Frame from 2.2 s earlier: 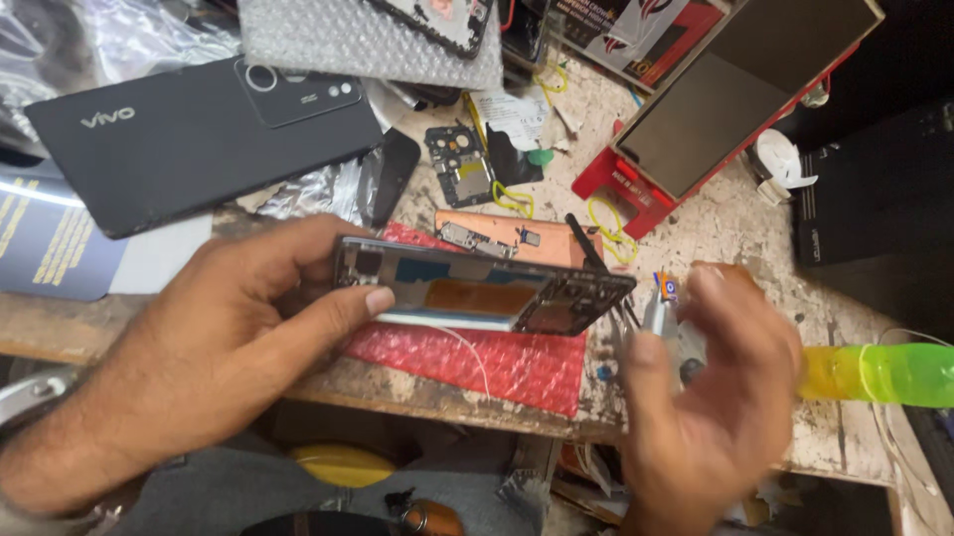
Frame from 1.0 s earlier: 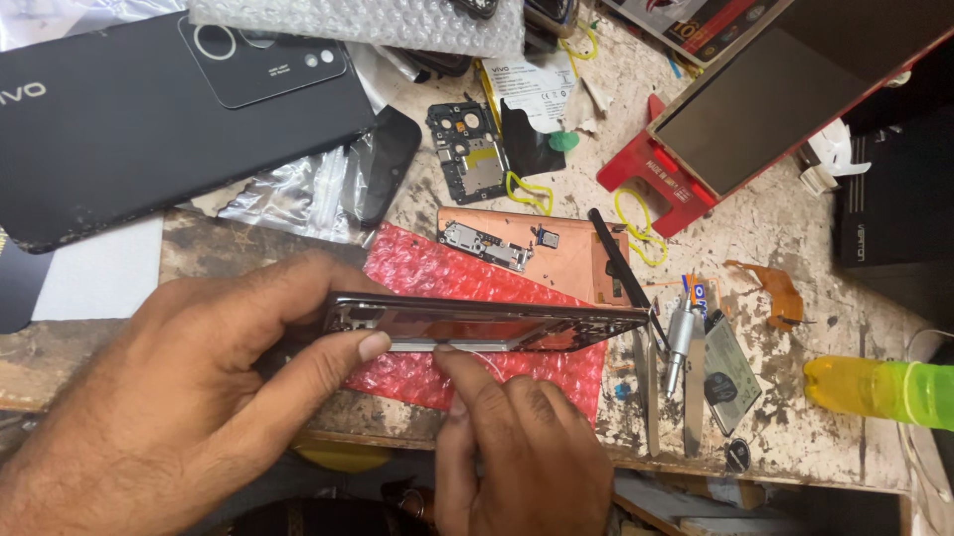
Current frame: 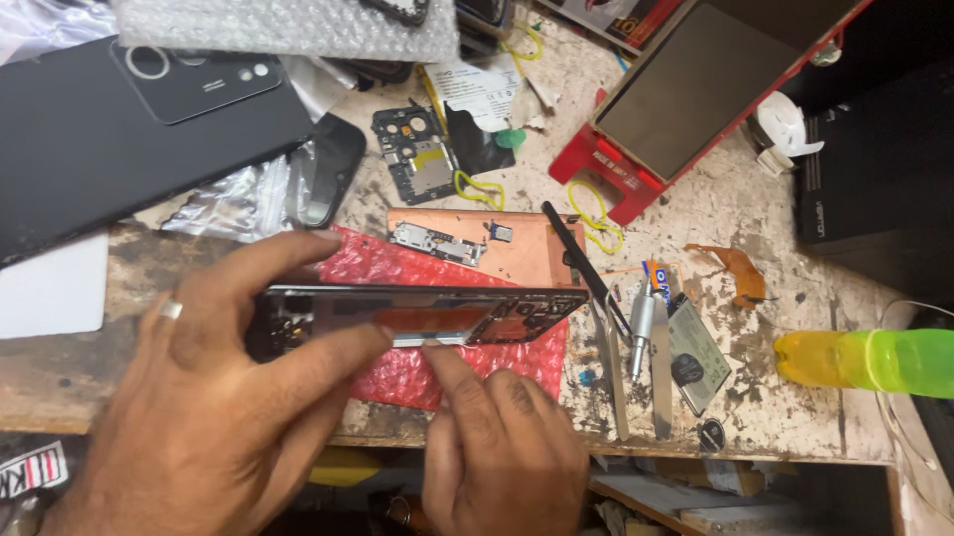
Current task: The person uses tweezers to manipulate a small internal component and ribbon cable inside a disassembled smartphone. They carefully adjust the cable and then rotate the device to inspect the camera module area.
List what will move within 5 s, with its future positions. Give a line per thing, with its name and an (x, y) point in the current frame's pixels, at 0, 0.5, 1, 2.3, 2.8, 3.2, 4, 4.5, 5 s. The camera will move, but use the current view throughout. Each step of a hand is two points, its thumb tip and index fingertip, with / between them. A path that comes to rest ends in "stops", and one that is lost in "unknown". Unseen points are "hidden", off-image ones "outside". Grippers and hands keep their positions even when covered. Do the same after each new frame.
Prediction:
disassembled smartphone frame: (422, 316) (421, 325) (417, 324) (431, 398) (414, 462) outside outside outside outside
left hand: (355, 390)/(365, 353) (334, 405)/(361, 362) (326, 407)/(358, 360) (304, 450)/(324, 416) outside/(283, 375) outside/(376, 402) outside/(383, 377) outside/(383, 384) outside/(379, 386)
right hand: (447, 409)/(440, 343) (463, 414)/(456, 348) (487, 419)/(478, 351) (571, 493)/(644, 363) (554, 505)/(609, 360) outside/(480, 421) outside/(448, 470) outside/(445, 515) outside/(443, 523)

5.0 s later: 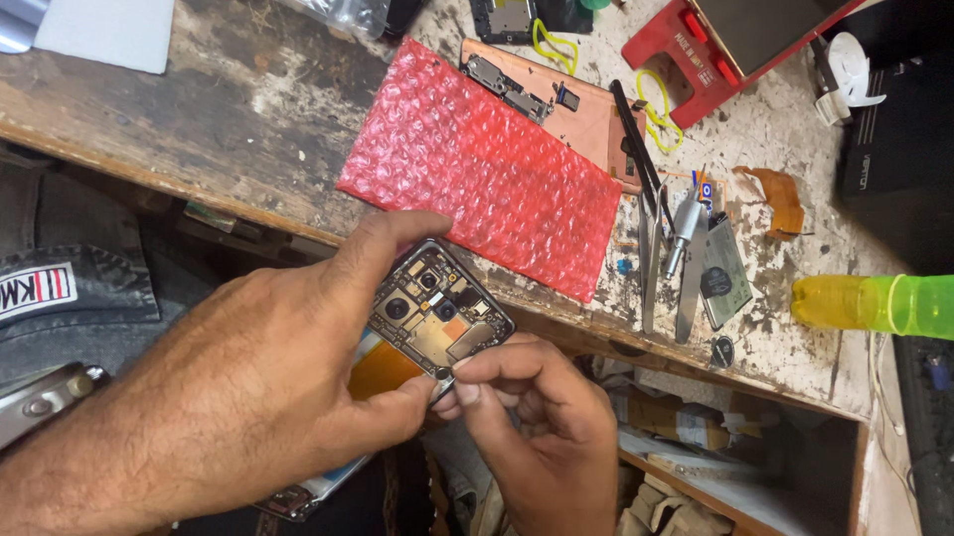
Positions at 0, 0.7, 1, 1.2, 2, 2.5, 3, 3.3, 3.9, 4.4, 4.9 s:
disassembled smartphone frame: (379, 378) (378, 388) (375, 394) (380, 396) (382, 398) (382, 398) (379, 397) stops
left hand: (434, 404)/(424, 231) (430, 408)/(432, 230) (429, 409)/(425, 237) (434, 413)/(423, 238) (424, 411)/(427, 248) (421, 412)/(423, 251) (427, 405)/(432, 245) (419, 408)/(423, 249) (419, 405)/(428, 246) (416, 410)/(419, 253) (417, 407)/(422, 250)
right hand: (467, 388)/(467, 370) (464, 394)/(467, 376) (463, 394)/(466, 381) (464, 386)/(467, 373) (463, 389)/(492, 367) (459, 390)/(469, 372) (466, 385)/(469, 366) (466, 395)/(477, 367) (454, 395)/(472, 375) stops

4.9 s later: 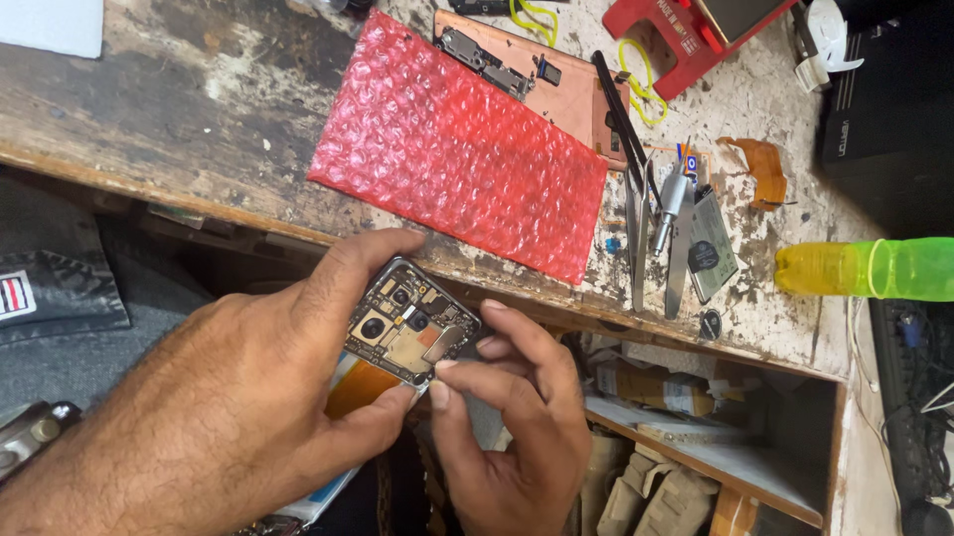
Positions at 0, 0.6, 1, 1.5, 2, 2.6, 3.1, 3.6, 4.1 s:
disassembled smartphone frame: (353, 396) (350, 402) (350, 400) (350, 401) (350, 402) (352, 402) (356, 386) (388, 404) (380, 413)
left hand: (401, 405)/(398, 238) (396, 411)/(401, 242) (397, 410)/(405, 236) (393, 402)/(407, 246) (398, 409)/(410, 250) (404, 408)/(413, 247) (403, 398)/(399, 238) (392, 391)/(365, 244) (385, 397)/(410, 356)
right hand: (437, 382)/(452, 368) (436, 382)/(446, 371) (431, 380)/(442, 372) (426, 381)/(439, 366) (433, 379)/(444, 361) (439, 383)/(452, 339) (458, 385)/(488, 327) (443, 389)/(477, 363) (428, 396)/(476, 370)

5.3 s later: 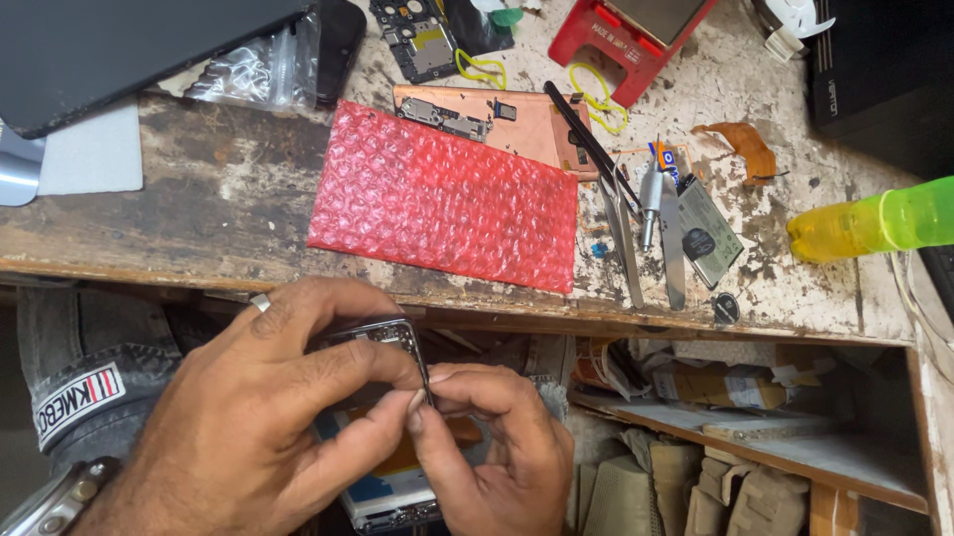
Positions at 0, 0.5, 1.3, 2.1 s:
left hand: (397, 413)/(394, 373) (384, 420)/(387, 399) (377, 415)/(376, 394) (375, 402)/(381, 386)
right hand: (420, 412)/(442, 386) (410, 418)/(421, 402) stops

